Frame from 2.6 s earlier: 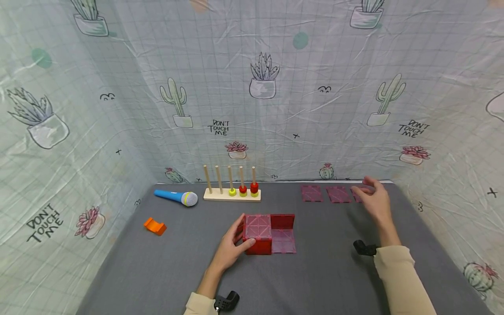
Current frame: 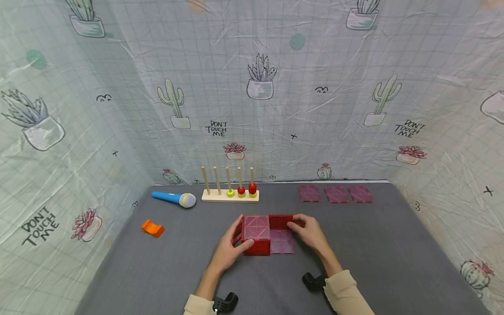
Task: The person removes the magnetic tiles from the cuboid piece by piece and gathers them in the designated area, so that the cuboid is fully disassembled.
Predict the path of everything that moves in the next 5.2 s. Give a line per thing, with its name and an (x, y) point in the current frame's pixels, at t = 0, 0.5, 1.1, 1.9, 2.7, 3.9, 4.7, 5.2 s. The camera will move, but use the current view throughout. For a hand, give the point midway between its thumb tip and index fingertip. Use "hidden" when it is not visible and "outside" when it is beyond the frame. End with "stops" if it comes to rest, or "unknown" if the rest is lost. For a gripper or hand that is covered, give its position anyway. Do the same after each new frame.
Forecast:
red square magnetic tile: (280, 222) (281, 222) (281, 220) (282, 219) (286, 215) (309, 214) (313, 216) (314, 215)
right hand: (288, 223) (288, 223) (288, 222) (288, 221) (292, 217) (317, 212) (322, 217) (323, 217)

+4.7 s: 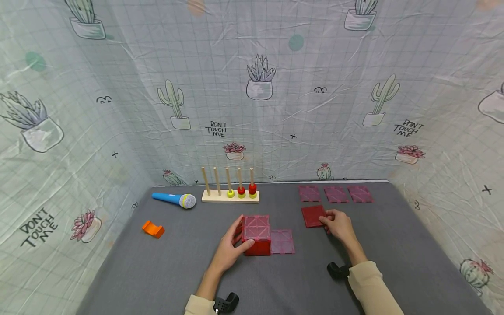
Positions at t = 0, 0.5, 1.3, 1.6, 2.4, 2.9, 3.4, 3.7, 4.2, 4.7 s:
right hand: (322, 217) (323, 217) (323, 214) (318, 210) (300, 216) (290, 227) (286, 235) (285, 240) stops

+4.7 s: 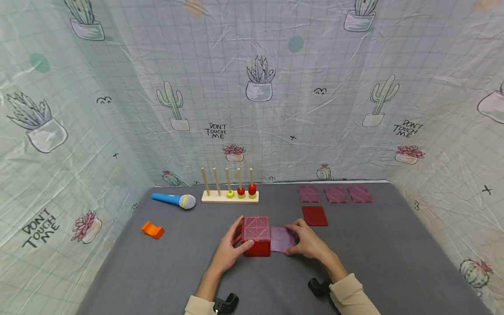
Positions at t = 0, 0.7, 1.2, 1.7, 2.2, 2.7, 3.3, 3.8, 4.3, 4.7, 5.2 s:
translucent purple square magnetic tile: (282, 240) (284, 240) (285, 242) (286, 243) (289, 242) (299, 228) (317, 214) (336, 211) (342, 211) stops
right hand: (285, 241) (286, 242) (290, 235) (293, 239) (298, 239) (308, 228) (327, 217) (345, 213) (352, 215) (353, 218) (352, 220)

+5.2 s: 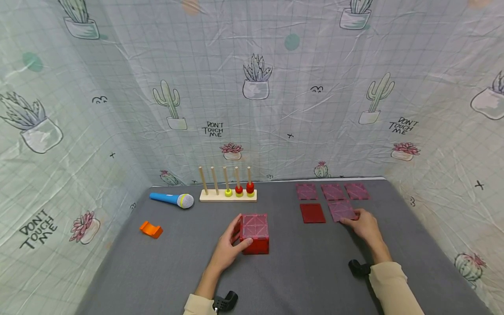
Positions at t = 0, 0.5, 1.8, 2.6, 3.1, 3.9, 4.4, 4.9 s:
right hand: (349, 217) (348, 217) (332, 199) (299, 204) (278, 215) (262, 224) stops

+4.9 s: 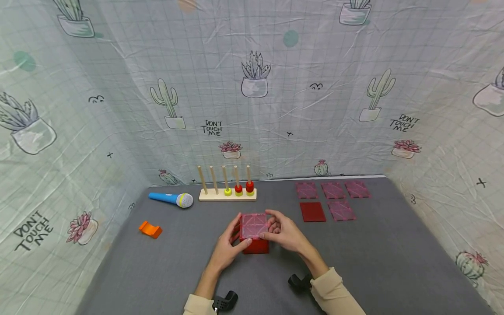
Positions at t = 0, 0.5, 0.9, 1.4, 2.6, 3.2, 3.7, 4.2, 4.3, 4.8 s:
translucent purple square magnetic tile: (255, 225) (254, 225) (255, 224) (254, 224) (261, 219) (277, 213) (304, 206) (333, 199) (339, 198) (358, 199)
right hand: (261, 224) (261, 224) (262, 223) (262, 221) (270, 224) (286, 217) (313, 210) (342, 204) (347, 203) (368, 204)

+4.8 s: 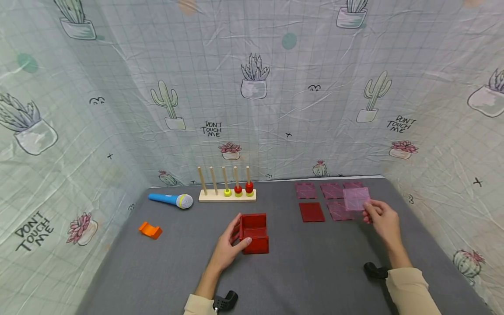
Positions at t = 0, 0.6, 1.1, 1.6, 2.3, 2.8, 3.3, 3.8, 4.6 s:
translucent purple square magnetic tile: (357, 199) (367, 205) (367, 207) stops
right hand: (367, 203) (378, 206) (377, 210) (377, 213) (378, 212) (377, 203) (367, 197) (347, 193) (313, 202)

